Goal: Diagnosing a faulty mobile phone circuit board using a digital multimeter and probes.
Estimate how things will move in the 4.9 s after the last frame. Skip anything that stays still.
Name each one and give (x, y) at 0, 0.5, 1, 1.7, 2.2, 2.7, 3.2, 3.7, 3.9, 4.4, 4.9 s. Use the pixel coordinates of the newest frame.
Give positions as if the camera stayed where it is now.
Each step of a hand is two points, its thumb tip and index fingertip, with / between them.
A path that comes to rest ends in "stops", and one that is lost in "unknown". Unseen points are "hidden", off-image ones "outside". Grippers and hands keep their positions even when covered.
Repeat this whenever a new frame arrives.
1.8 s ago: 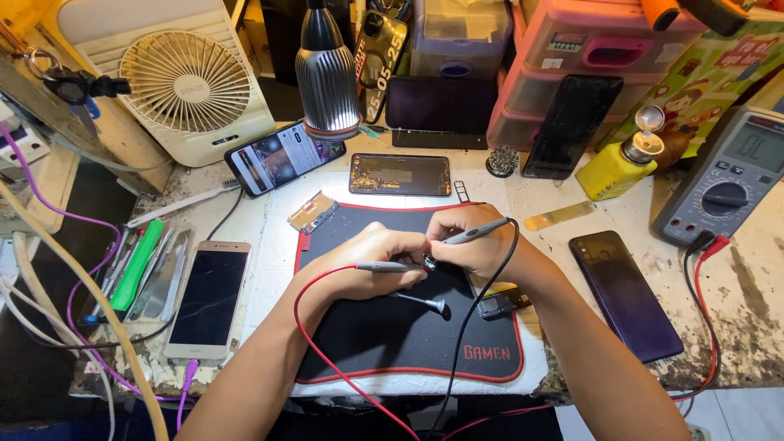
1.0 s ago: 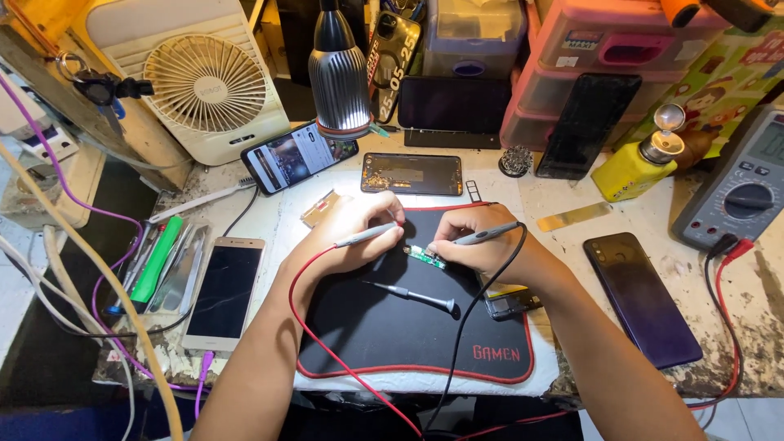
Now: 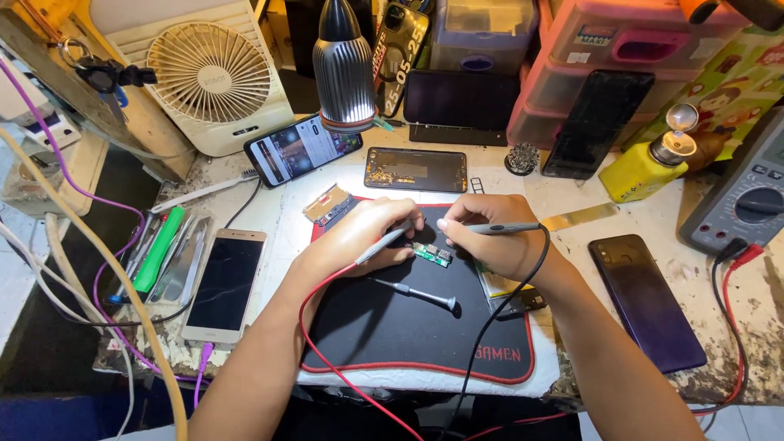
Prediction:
small green circuit board: (430, 254) (435, 245) (431, 244) (431, 245) (432, 243) (434, 241) (435, 242) (419, 187) stops
grey multimeter probe with red lead: (383, 243) (378, 242) (377, 241) (379, 240) (385, 239) (377, 240) (385, 245) (355, 220) stops
left hand: (412, 254)/(418, 235) (418, 240)/(419, 233) (414, 234)/(417, 229) (411, 235)/(415, 229) (409, 233)/(413, 224) (415, 240)/(412, 228) (425, 237)/(430, 225) (401, 205)/(404, 192) stops
right hand: (447, 223)/(445, 234) (452, 215)/(452, 228) (448, 220)/(447, 232) (448, 222)/(450, 232) (448, 224)/(449, 236) (450, 225)/(451, 236) (451, 221)/(453, 232) (443, 209)/(431, 179) stops

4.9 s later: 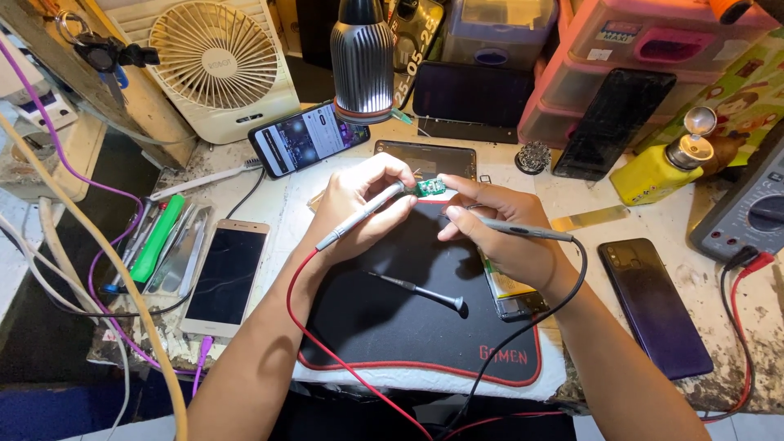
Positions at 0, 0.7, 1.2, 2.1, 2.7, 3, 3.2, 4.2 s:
small green circuit board: (429, 187) (432, 196) (432, 197) (436, 203) stops
left hand: (410, 199)/(413, 184) (417, 208)/(418, 192) (416, 209)/(419, 191) (419, 214)/(424, 201) (412, 209)/(423, 198) (405, 208)/(422, 197) (404, 208)/(422, 197) (413, 208)/(422, 197)
right hand: (456, 212)/(445, 178) (459, 209)/(450, 184) (460, 209)/(450, 190) stops

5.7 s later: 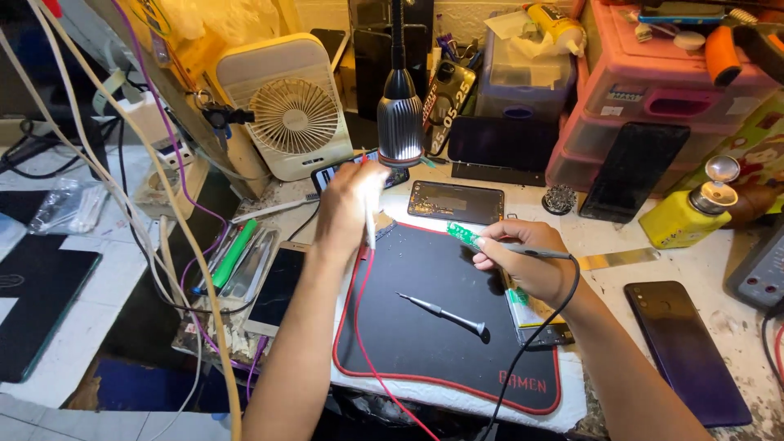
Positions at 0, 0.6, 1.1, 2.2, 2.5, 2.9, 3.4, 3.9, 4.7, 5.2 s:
small green circuit board: (464, 235) (465, 232) (466, 232) (470, 231) (467, 232) (480, 226) (476, 229) (473, 232) (473, 220) (474, 222)
grey multimeter probe with red lead: (370, 214) (372, 198) (377, 199) (371, 198) (405, 213) (446, 251) (441, 257) (431, 259) (424, 251) (424, 253)
grey multimeter probe with black lead: (529, 250) (538, 248) (540, 246) (540, 246) (539, 249) (517, 254) (520, 257) (523, 254) (515, 258) (518, 258)
left hand: (384, 188)/(386, 181) (362, 192)/(376, 160) (367, 170)/(384, 154) (375, 194)/(379, 154) (414, 179)/(407, 174) (469, 224)/(476, 212) (463, 237)/(467, 220) (459, 243)/(463, 227) (457, 232)/(459, 214) (457, 231)/(459, 215)
right hand: (482, 242)/(474, 244) (482, 239)/(476, 247) (481, 239)/(474, 237) (487, 240)/(478, 241) (486, 239)/(478, 243) (490, 231)/(487, 235) (491, 231)/(489, 229) (493, 230)/(487, 231) (489, 230)/(490, 209) (492, 227)/(491, 213)

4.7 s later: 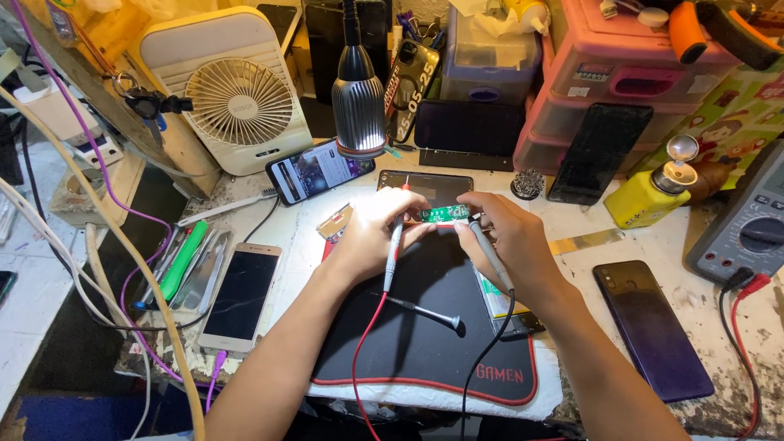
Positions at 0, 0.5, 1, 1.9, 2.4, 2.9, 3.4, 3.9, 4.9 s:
small green circuit board: (445, 213) (445, 215) (442, 215) (445, 216) (433, 237) (433, 237) (429, 240) (428, 240) (434, 242)
grey multimeter probe with red lead: (394, 249) (394, 251) (392, 250) (391, 249) (385, 253) (380, 243) (379, 241) (379, 240) (363, 225)
grey multimeter probe with black lead: (489, 251) (491, 250) (495, 252) (491, 254) (497, 253) (502, 244) (506, 242) (516, 235) (520, 232)
left hand: (428, 226)/(430, 207) (428, 225)/(429, 209) (429, 226)/(430, 208) (432, 228)/(430, 207) (425, 243)/(428, 226) (421, 230)/(431, 216) (423, 228)/(430, 218) (423, 226)/(426, 216) (405, 203)/(412, 184)
right hand: (461, 223)/(461, 201) (464, 220)/(463, 204) (465, 220)/(461, 211) (464, 221)/(459, 205) (453, 239)/(444, 229) (443, 238)/(435, 222) (445, 233)/(440, 218) (450, 234)/(442, 220) (452, 231)/(447, 220)

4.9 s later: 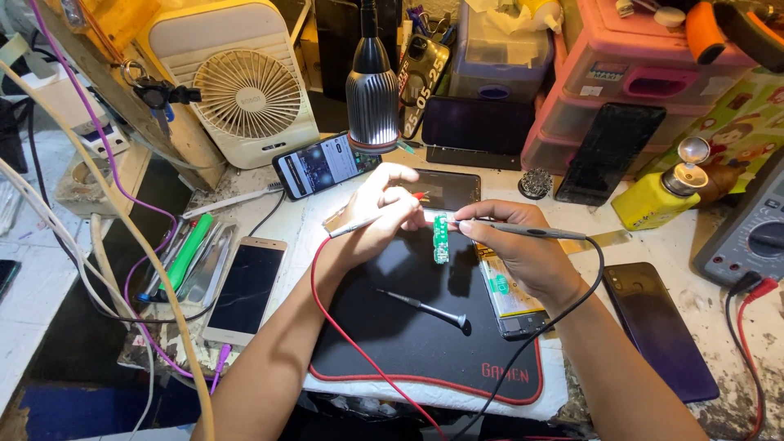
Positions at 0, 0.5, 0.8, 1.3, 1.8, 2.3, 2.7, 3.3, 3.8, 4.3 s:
grey multimeter probe with red lead: (370, 220) (374, 224) (373, 225) (375, 225) (375, 226) (375, 226) (372, 224) (376, 228) (380, 230) (383, 230)
left hand: (413, 199)/(419, 180) (429, 219)/(433, 216) (429, 219)/(434, 217) (428, 219)/(433, 217) (427, 217)/(433, 215) (429, 220)/(435, 217) (424, 215)/(431, 214) (427, 221)/(433, 218) stops

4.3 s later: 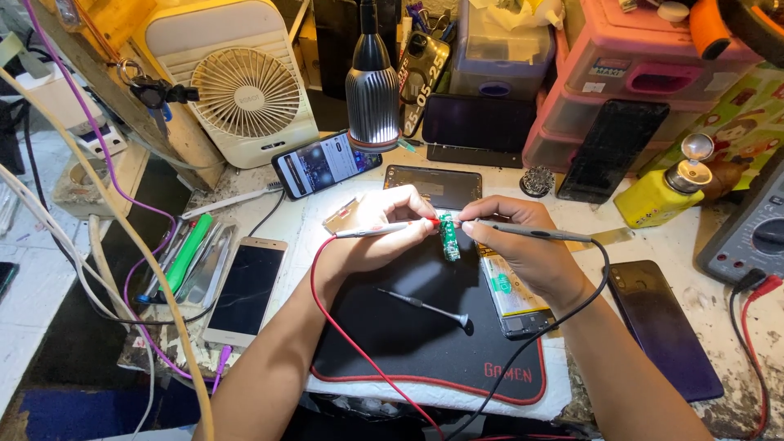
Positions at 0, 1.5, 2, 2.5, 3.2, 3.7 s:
grey multimeter probe with red lead: (383, 229) (383, 228) (382, 227) (381, 229) (382, 231) (446, 253)
grey multimeter probe with black lead: (535, 232) (535, 229) (536, 229) (536, 230) (516, 237) (465, 259)
left hand: (428, 223)/(434, 219) (426, 222)/(431, 218) (426, 223)/(432, 219) (425, 224)/(432, 218) (419, 230)/(420, 226) (433, 222)/(446, 198)
right hand: (465, 228)/(461, 219) (464, 224)/(459, 216) (466, 223)/(461, 216) (464, 226)/(459, 218) (469, 219)/(464, 213) (469, 228)/(445, 206)

